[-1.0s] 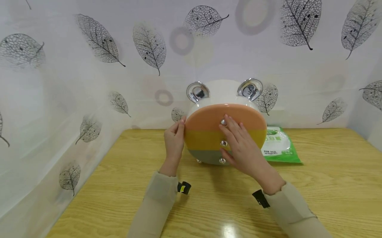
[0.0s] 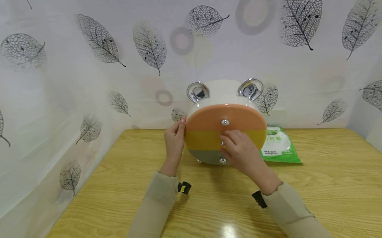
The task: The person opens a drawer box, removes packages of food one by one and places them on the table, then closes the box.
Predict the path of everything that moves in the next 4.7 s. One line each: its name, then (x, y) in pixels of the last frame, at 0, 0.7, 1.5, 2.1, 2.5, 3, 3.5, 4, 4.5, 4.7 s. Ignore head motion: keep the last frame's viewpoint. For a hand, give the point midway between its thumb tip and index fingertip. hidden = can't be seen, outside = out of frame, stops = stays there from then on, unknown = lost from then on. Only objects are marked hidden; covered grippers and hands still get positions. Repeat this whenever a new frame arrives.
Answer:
yellow drawer: (223, 141) (224, 141) (226, 144) (228, 150) (229, 157) (230, 166) (231, 171) stops
right hand: (220, 144) (222, 144) (224, 150) (225, 159) (227, 170) (227, 178) (226, 184) (227, 185) (230, 188) (231, 188)

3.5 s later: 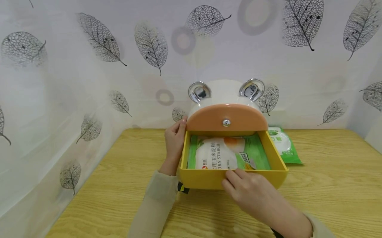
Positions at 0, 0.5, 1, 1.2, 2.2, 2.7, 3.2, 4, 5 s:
green and white corn starch bag: (227, 153) (227, 153) (227, 153) (227, 153) (227, 153) (221, 155) (221, 155) (223, 153) (238, 128)
right hand: (228, 184) (228, 185) (231, 188) (233, 188) (232, 159) (227, 160) (228, 160) (237, 151) (271, 119)

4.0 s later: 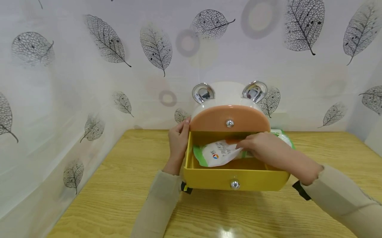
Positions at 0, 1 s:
green and white corn starch bag: (228, 152) (244, 128)
right hand: (240, 151) (275, 120)

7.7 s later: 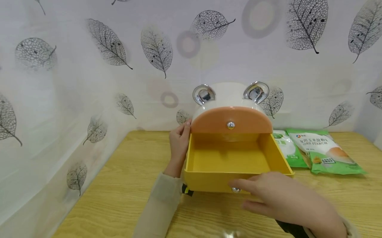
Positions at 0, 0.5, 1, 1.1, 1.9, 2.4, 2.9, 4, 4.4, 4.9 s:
yellow drawer: (236, 166) (237, 166) (234, 157) (233, 155) (231, 146) (229, 143) stops
right hand: (233, 199) (230, 198) (227, 177) (227, 173) (225, 158) (224, 154) (224, 155) (226, 154) (225, 158) (226, 168)

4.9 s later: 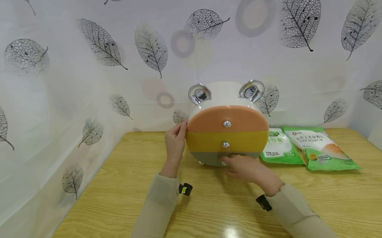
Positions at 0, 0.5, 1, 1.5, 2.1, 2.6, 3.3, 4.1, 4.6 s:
gray-green drawer: (223, 159) (224, 159) (224, 159) (226, 163) (229, 173) (230, 178) stops
right hand: (223, 167) (222, 169) (221, 169) (223, 176) (226, 189) (228, 201) (230, 211) (230, 188) (234, 183)

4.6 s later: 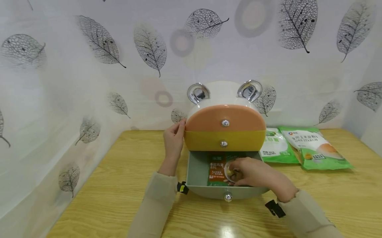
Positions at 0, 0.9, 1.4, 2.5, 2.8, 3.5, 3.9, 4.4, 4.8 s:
green and brown food pouch: (227, 170) (226, 169) (229, 161) (310, 159) (300, 166) (287, 186) stops
right hand: (232, 181) (232, 178) (240, 157) (330, 145) (311, 156) (299, 199) (289, 198) (286, 194) (288, 194)

